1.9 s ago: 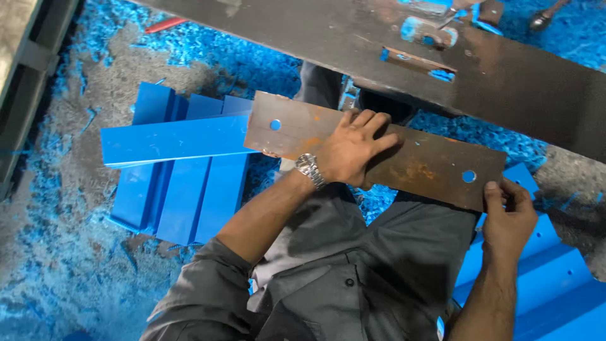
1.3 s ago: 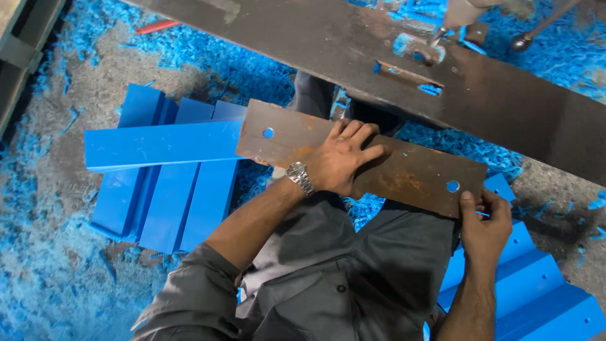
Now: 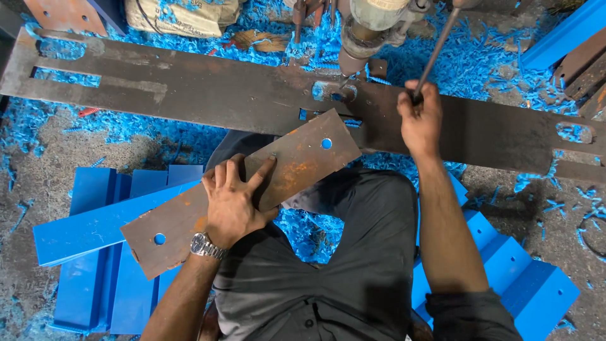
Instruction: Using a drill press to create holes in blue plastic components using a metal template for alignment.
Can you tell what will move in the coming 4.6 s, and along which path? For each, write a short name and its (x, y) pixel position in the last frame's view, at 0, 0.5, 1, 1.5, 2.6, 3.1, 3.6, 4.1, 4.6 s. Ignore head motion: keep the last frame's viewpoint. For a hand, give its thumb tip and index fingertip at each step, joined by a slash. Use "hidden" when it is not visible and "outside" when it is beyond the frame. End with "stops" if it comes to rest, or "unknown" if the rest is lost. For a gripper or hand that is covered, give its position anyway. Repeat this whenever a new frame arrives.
rusty metal template with blue plastic strips: (242, 192) (261, 174) (277, 146) (277, 150) stops
drill press feed handle: (436, 52) (464, 33) outside (485, 71) (451, 61) (448, 60) (451, 58) stops
left hand: (278, 212)/(273, 157) (294, 192)/(294, 136) (322, 155)/(307, 101) (333, 148)/(321, 92) stops

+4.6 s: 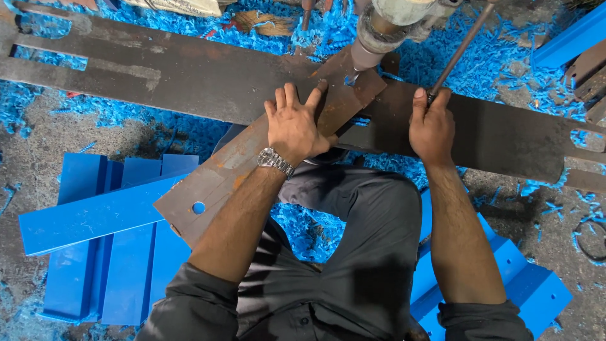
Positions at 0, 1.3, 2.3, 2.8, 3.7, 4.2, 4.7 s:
drill press feed handle: (462, 49) (461, 43) (460, 37) (461, 36) (472, 25) (501, 12) (509, 10)
right hand: (419, 91)/(432, 94) (420, 75)/(438, 75) (421, 65)/(440, 64) (423, 55)/(449, 50) (427, 50)/(461, 35) (420, 36)/(429, 28) (414, 22)/outside

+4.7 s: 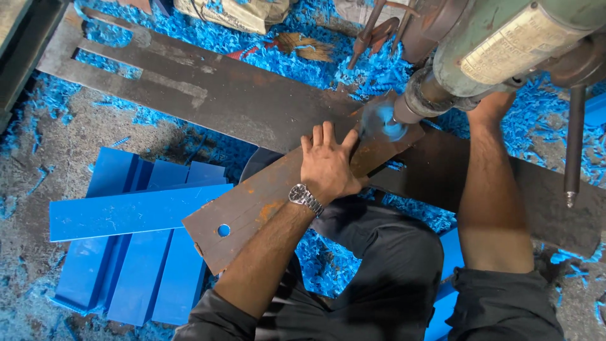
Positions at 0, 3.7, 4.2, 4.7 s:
drill press feed handle: (563, 74) hidden hidden (591, 73)
left hand: (363, 183)/(357, 125) (358, 184)/(345, 113) (362, 182)/(341, 111) (360, 183)/(339, 112)

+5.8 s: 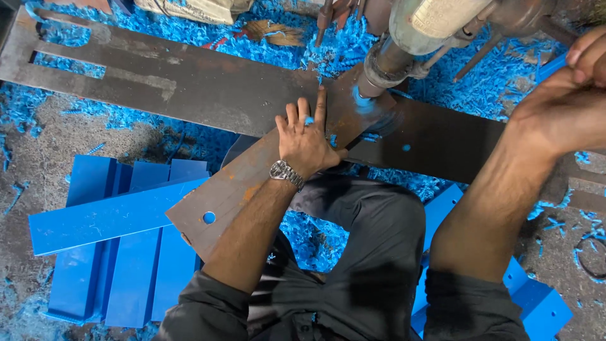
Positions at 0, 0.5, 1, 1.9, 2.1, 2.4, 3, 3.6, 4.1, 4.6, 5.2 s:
rusty metal template with blue plastic strips: (285, 159) (283, 160) (284, 157) (269, 202) (257, 236) (267, 237) (269, 242) (264, 249) (262, 246) (260, 244) (255, 243)
drill press feed handle: (554, 31) (545, 37) (500, 77) (446, 124) stops
left hand: (345, 159)/(318, 89) (343, 157)/(317, 87) (344, 156)/(318, 85) (328, 208)/(310, 137) (317, 240)/(315, 178) (318, 262)/(331, 207) (308, 280)/(325, 223) (303, 292)/(326, 235) (303, 288)/(323, 231) (306, 287)/(324, 235) (307, 292)/(304, 242)
right hand: outside/(591, 95) outside/(577, 116) unknown

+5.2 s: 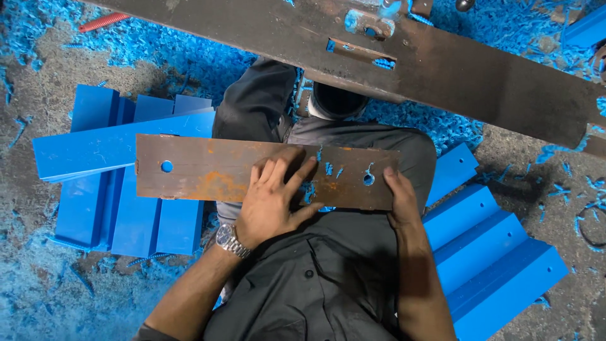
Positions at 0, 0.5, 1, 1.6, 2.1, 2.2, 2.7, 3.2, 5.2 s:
rusty metal template with blue plastic strips: (267, 173) (267, 172) (265, 171) (270, 163) (216, 130) (211, 126) (265, 152) (275, 144) (304, 96)
drill press feed handle: (464, 5) (464, 5) (464, 5) (464, 5) (464, 5) (464, 5) (464, 5) (464, 5) outside
left hand: (318, 217)/(319, 164) (382, 209)/(385, 190) (302, 231)/(303, 228) (196, 169)/(205, 167) (173, 86)/(195, 80) (179, 76)/(200, 74) (288, 105)/(280, 107) (317, 167)/(319, 100) (346, 114)/(347, 46)
right hand: (385, 174)/(374, 165) (408, 166)/(385, 158) (390, 172)/(377, 164) (385, 178)/(374, 166) (295, 252)/(299, 206) (286, 255)/(276, 217) (246, 208)/(244, 216) (252, 226)/(250, 220) outside

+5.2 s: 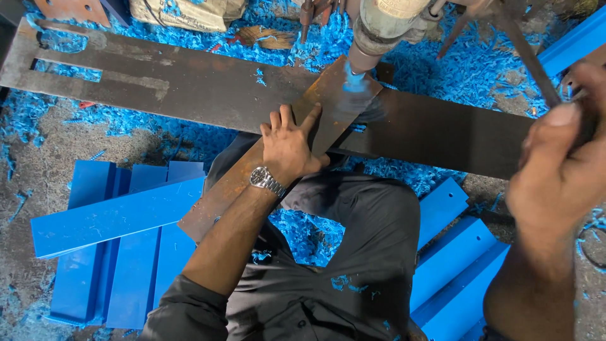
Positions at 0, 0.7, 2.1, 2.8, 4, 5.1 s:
drill press feed handle: (526, 55) (472, 73) (463, 73) (460, 65) (457, 59) (455, 51)
left hand: (323, 163)/(316, 104) (334, 145)/(321, 97) (338, 149)/(320, 102) stops
right hand: (571, 111)/(602, 82) (445, 137)/(448, 123) (428, 132)/(424, 133) (421, 119)/(422, 123) (415, 101)/(424, 106) (416, 88)/(432, 86)

